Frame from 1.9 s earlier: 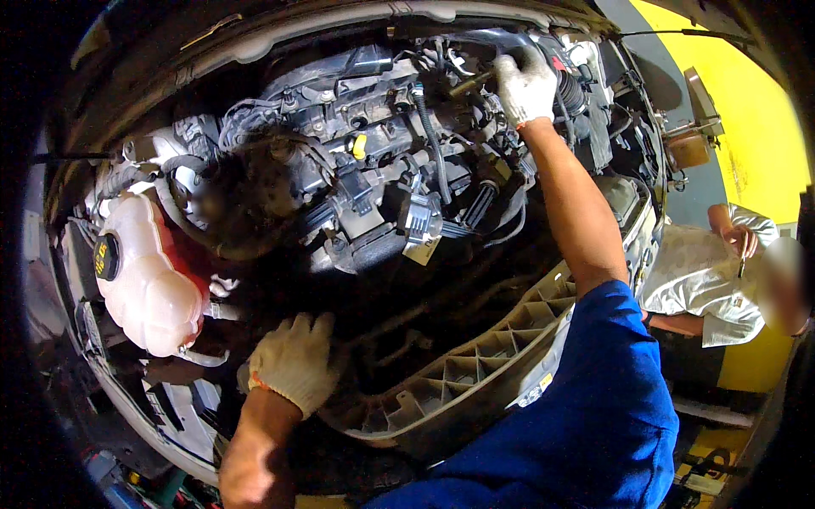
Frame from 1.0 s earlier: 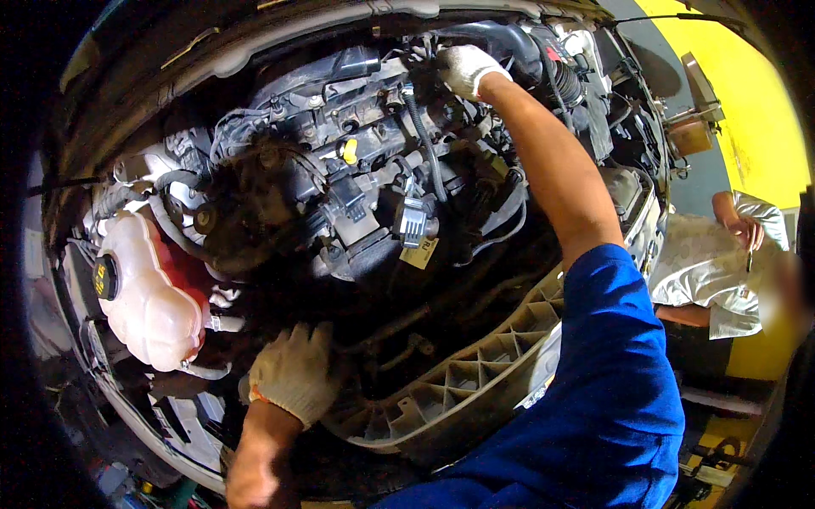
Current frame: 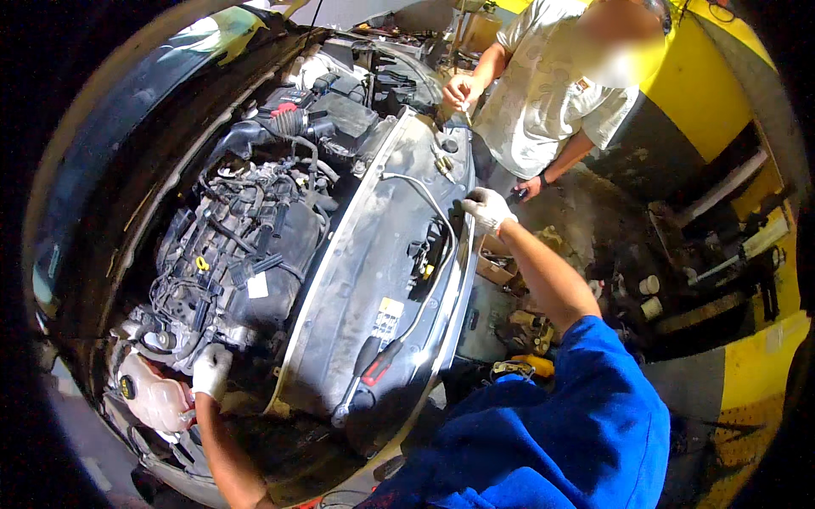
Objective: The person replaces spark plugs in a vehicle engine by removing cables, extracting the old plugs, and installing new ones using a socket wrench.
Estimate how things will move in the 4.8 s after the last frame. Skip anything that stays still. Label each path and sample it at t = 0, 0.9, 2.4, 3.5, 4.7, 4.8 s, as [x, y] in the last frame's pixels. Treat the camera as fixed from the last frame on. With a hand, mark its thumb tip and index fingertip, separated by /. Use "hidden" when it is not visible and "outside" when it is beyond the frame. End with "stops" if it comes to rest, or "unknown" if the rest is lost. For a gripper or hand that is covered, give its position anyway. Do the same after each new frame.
spark plug with brass-coloured thread: hidden [475, 160] [567, 102] [569, 104] [557, 112] [539, 117]
left hand: [226, 356]/[220, 349] [455, 181]/[438, 171] [575, 109]/[562, 97] [556, 70]/[545, 65] [560, 115]/[554, 105] [540, 118]/[534, 108]
right hand: [464, 201]/[468, 198] [487, 163]/[479, 173] [571, 121]/[565, 120] [577, 113]/[581, 133] [562, 127]/[560, 111] [567, 125]/[575, 99]

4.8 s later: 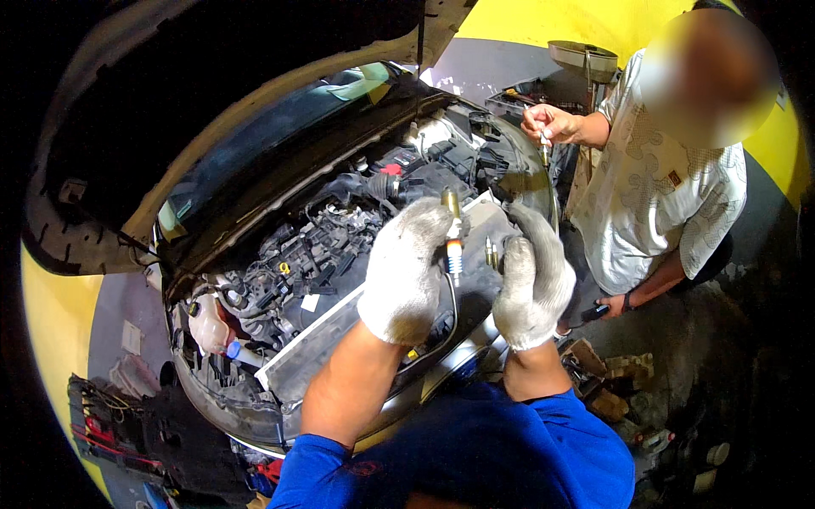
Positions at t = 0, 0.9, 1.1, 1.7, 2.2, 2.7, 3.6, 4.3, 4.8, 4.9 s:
spark plug with brass-coloured thread: [453, 234] [416, 249] [411, 253] [419, 245] [418, 258] [427, 295] [420, 300] [424, 306] [416, 310] [413, 315]
left hand: [448, 237]/[455, 222] [395, 228]/[422, 236] [396, 230]/[424, 243] [404, 235]/[423, 232] [418, 265]/[414, 246] [427, 296]/[421, 289] [431, 312]/[421, 304] [423, 315]/[412, 299] [421, 325]/[410, 307] [421, 330]/[411, 311]
right hand: [497, 246]/[502, 209] [448, 262]/[441, 214] [442, 269]/[434, 224] [453, 295]/[453, 251] [450, 289]/[442, 262] [452, 320]/[454, 284] [437, 341]/[439, 304] [429, 334]/[440, 284] [427, 338]/[427, 294] [429, 337]/[425, 299]

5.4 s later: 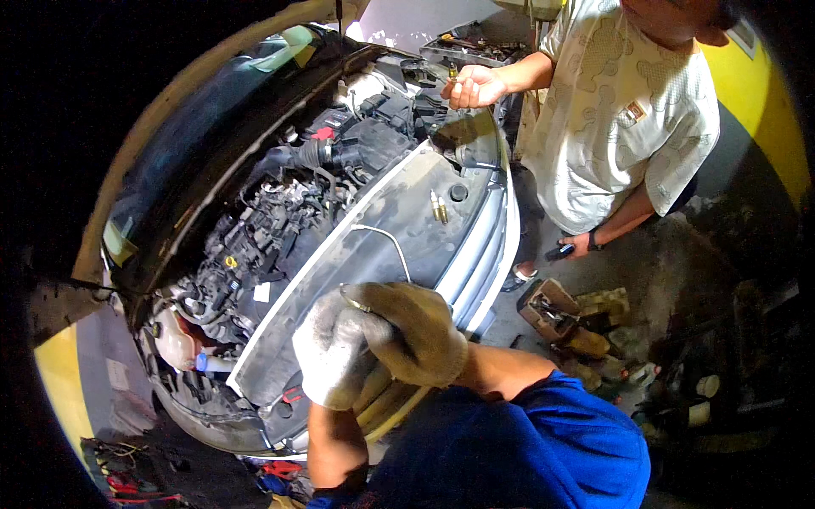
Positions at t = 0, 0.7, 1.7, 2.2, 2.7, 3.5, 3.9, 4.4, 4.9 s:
spark plug with brass-coloured thread: [358, 303] [354, 248] [277, 248] [285, 276] [273, 280] [264, 272] [297, 281] [287, 279] [288, 281]
left hand: [355, 316]/[360, 301] [359, 266]/[357, 251] [279, 263]/[276, 238] [273, 274]/[258, 241] [266, 275]/[267, 255] [266, 288]/[250, 257] [280, 291]/[278, 260] [275, 292]/[272, 265] [278, 291]/[270, 261]
right hand: [369, 331]/[360, 290] [374, 253]/[365, 235] [279, 212]/[242, 228] [271, 216]/[234, 241] [262, 226]/[223, 251] [307, 333]/[298, 262] [329, 324]/[339, 257] [306, 317]/[317, 250] [309, 318]/[311, 254]

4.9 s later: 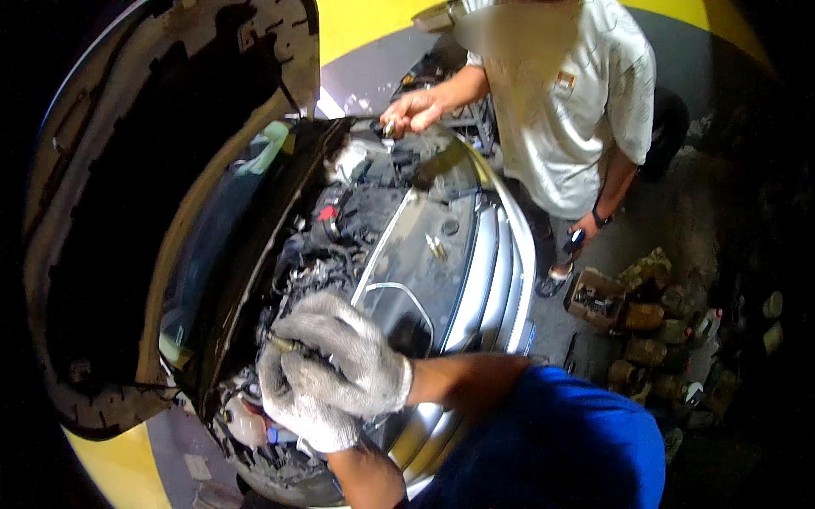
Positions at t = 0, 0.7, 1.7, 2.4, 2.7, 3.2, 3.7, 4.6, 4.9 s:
spark plug with brass-coloured thread: [289, 346] [278, 343] [289, 337] [300, 331] [293, 337] [294, 334] [299, 347] [302, 343] [302, 336]
left hand: [290, 355]/[282, 337] [282, 355]/[275, 335] [286, 343]/[285, 330] [307, 343]/[303, 330] [303, 342]/[300, 331] [303, 343]/[303, 331] [294, 354]/[300, 335] [296, 353]/[301, 333] [328, 358]/[306, 341]
right hand: [299, 366]/[286, 325] [289, 363]/[276, 327] [297, 355]/[284, 321] [326, 352]/[312, 342] [316, 356]/[301, 341] [317, 349]/[299, 336] [308, 357]/[270, 307] [298, 352]/[271, 322] [303, 357]/[278, 315]

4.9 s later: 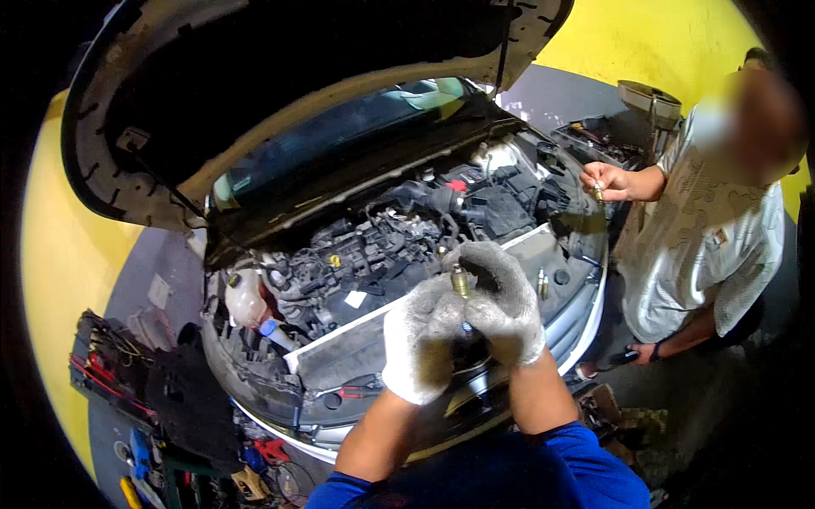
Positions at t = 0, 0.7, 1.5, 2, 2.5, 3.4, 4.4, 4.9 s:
spark plug with brass-coloured thread: [461, 290] [463, 310] [450, 306] [437, 304] [442, 291] [430, 285] [471, 290] [460, 311]
left hand: [459, 322]/[453, 295] [456, 301]/[458, 299] [438, 301]/[444, 293] [426, 303]/[429, 298] [432, 310]/[436, 302] [423, 306]/[428, 293] [469, 299]/[464, 292] [457, 319]/[458, 315]
right hand: [463, 312]/[457, 257] [508, 355]/[530, 323] [467, 329]/[472, 308] [449, 330]/[457, 302] [446, 348]/[461, 316] [435, 334]/[446, 309] [483, 304]/[481, 285] [460, 336]/[465, 308]

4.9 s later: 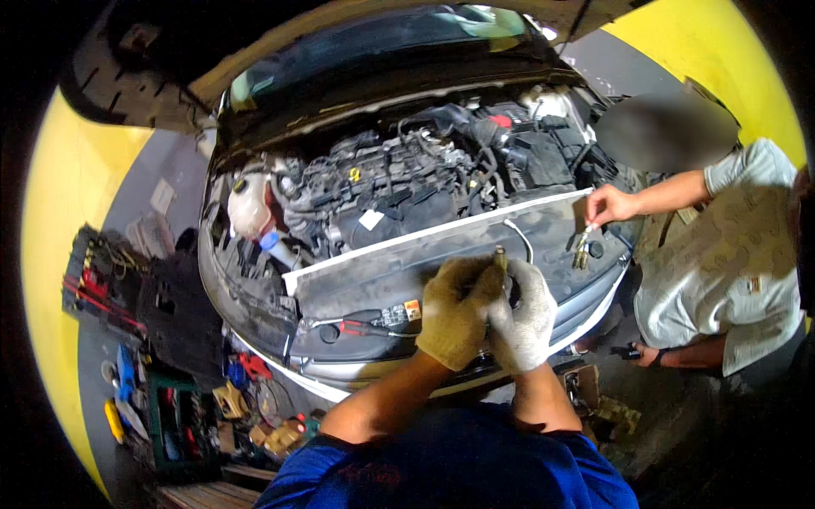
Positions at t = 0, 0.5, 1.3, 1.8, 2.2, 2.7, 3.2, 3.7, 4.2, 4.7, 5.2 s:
spark plug with brass-coloured thread: [502, 265] [506, 319] [504, 304] [576, 260] [570, 265] [574, 266] [543, 271] [549, 270] [543, 263] [528, 269] [519, 270]
left hand: [498, 274]/[497, 268] [368, 222]/[372, 219] [358, 208]/[362, 199] [509, 277]/[515, 262] [502, 271]/[503, 255] [520, 297]/[521, 268] [490, 332]/[502, 294] [431, 221]/[411, 188] [509, 294]/[505, 287] [481, 296]/[478, 294] [467, 291]/[465, 290]
right hand: [494, 293]/[507, 261] [505, 325]/[495, 313] [505, 308]/[499, 298] [565, 273]/[572, 259] [562, 275]/[565, 268] [566, 276]/[566, 268] [537, 284]/[539, 271] [543, 282]/[552, 265] [534, 275]/[533, 264] [519, 282]/[522, 270] [513, 287]/[520, 274]

